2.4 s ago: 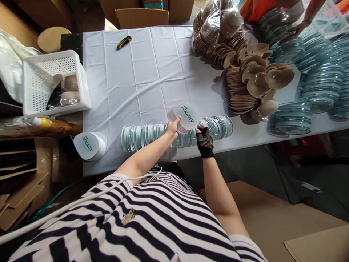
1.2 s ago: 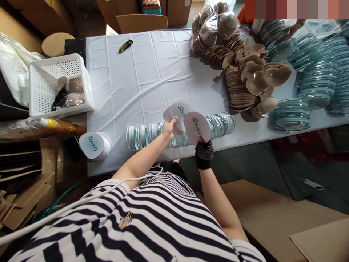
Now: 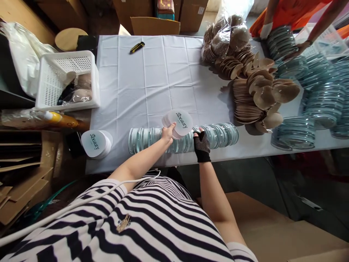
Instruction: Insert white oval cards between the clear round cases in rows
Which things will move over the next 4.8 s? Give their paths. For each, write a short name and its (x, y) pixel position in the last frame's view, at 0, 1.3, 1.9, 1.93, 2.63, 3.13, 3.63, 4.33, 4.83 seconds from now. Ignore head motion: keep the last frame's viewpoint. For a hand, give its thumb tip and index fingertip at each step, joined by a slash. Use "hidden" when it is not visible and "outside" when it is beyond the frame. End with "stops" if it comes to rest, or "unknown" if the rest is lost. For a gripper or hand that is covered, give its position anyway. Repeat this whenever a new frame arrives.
stack of white oval cards: (178, 122) (166, 120) (165, 124) (163, 124) (154, 121) (152, 121) (157, 123) (146, 122) (145, 123)
white oval printed card: hidden (168, 120) (170, 123) (170, 124) (163, 140) hidden hidden hidden hidden
white oval printed card: hidden hidden hidden hidden hidden (155, 120) (160, 122) (159, 155) (156, 144)
left hand: (176, 122)/(173, 121) (163, 120)/(162, 120) (165, 124)/(163, 123) (165, 125)/(163, 124) (152, 119)/(150, 120) (150, 119)/(149, 121) (155, 122)/(154, 123) (143, 120)/(143, 121) (142, 120)/(142, 122)
right hand: (192, 135)/(192, 132) (172, 147)/(172, 148) (177, 129)/(182, 122) (175, 129)/(179, 123) (163, 151)/(166, 149) (161, 149)/(162, 149) (170, 131)/(173, 129) (162, 163)/(164, 158) (158, 153)/(159, 154)

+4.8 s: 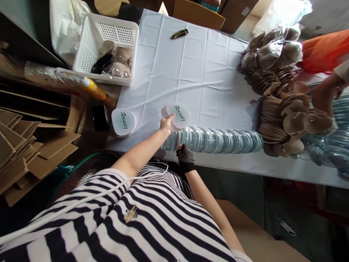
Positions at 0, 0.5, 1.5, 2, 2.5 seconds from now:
stack of white oval cards: (177, 116) (176, 116) (176, 117) (182, 120) (138, 112)
white oval printed card: hidden (179, 116) (176, 139) hidden hidden
white oval printed card: hidden hidden (178, 115) (186, 120) (195, 130)
left hand: (175, 113)/(173, 114) (174, 114)/(172, 116) (174, 116)/(172, 117) (180, 120)/(178, 120) (138, 111)/(129, 107)
right hand: (180, 149)/(179, 150) (176, 142)/(172, 145) (173, 142)/(174, 149) (195, 132)/(202, 125) (203, 139)/(203, 138)

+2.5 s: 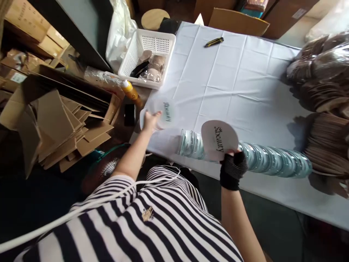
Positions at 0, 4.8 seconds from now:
left hand: (164, 113)/(156, 108) outside

